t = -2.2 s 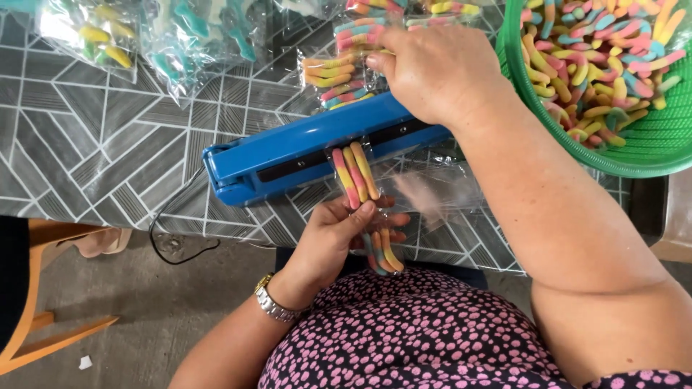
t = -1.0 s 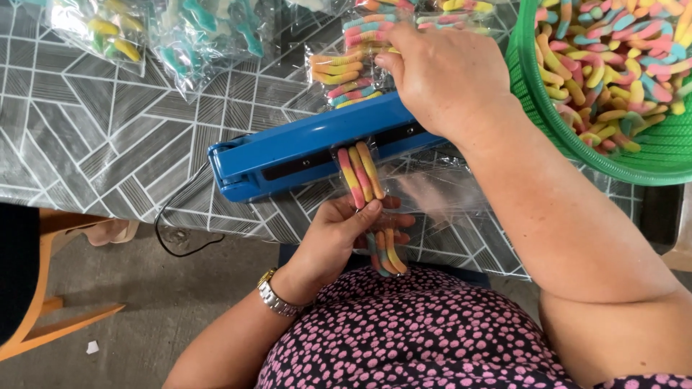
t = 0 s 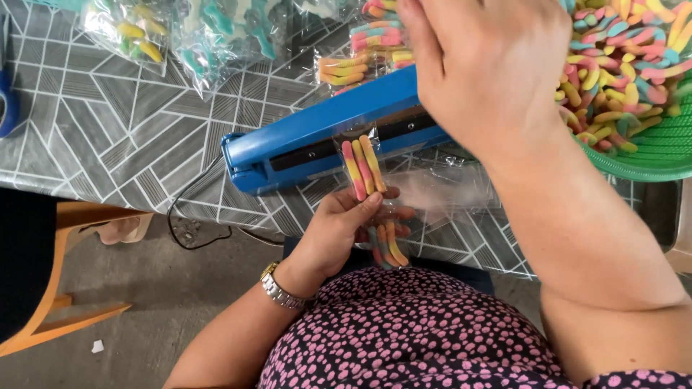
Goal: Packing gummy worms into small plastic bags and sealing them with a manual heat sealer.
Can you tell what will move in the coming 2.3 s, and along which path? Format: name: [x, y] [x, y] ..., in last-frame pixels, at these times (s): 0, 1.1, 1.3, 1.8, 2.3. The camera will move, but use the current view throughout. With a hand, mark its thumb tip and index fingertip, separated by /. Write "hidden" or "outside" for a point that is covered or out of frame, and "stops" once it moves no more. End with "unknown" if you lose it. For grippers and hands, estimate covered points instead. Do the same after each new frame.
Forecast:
left hand: [378, 195]/[397, 195] [382, 204]/[389, 209] [388, 190]/[398, 197] [386, 184]/[394, 188] [394, 172]/[398, 186]
right hand: [413, 3]/[421, 17] [357, 174]/[332, 135] [382, 131]/[382, 146] [365, 135]/[360, 141] [397, 142]/[397, 130]

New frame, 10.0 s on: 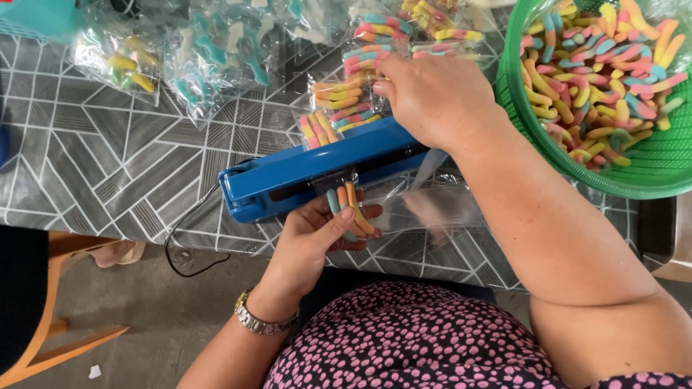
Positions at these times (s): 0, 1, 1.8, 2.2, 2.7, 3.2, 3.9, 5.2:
left hand: [351, 209]/[363, 201] [350, 218]/[357, 204] [350, 221]/[357, 204] [352, 220]/[359, 202] [353, 224]/[362, 214] [354, 224]/[361, 209] [356, 232]/[360, 216] [341, 215]/[352, 198]
right hand: [383, 86]/[381, 60] [377, 85]/[393, 85] unknown

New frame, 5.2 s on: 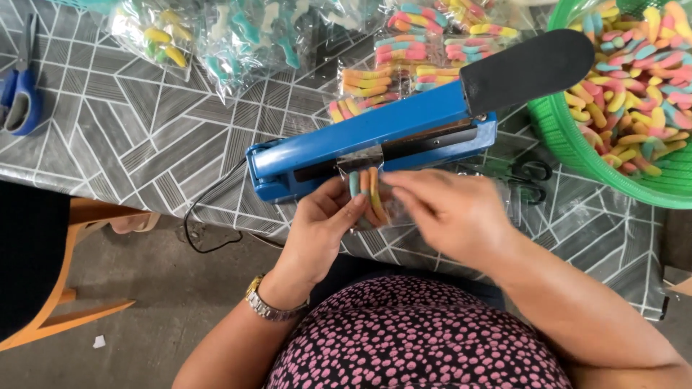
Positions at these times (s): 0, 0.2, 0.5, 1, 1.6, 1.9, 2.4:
clear plastic bag of gummy worms: [360, 162] [360, 162] [364, 163] [396, 195] [400, 201] [485, 206] outside
left hand: [365, 198]/[376, 184] [370, 190]/[372, 157] [375, 189]/[372, 143] [405, 239]/[391, 166] [403, 227]/[400, 225] [441, 254]/[441, 221] [449, 314]/[449, 309]
right hand: [398, 194]/[382, 179] [432, 194]/[435, 190] [428, 193]/[423, 184] [420, 183]/[402, 174] [401, 228]/[403, 200] [476, 226]/[471, 204] outside

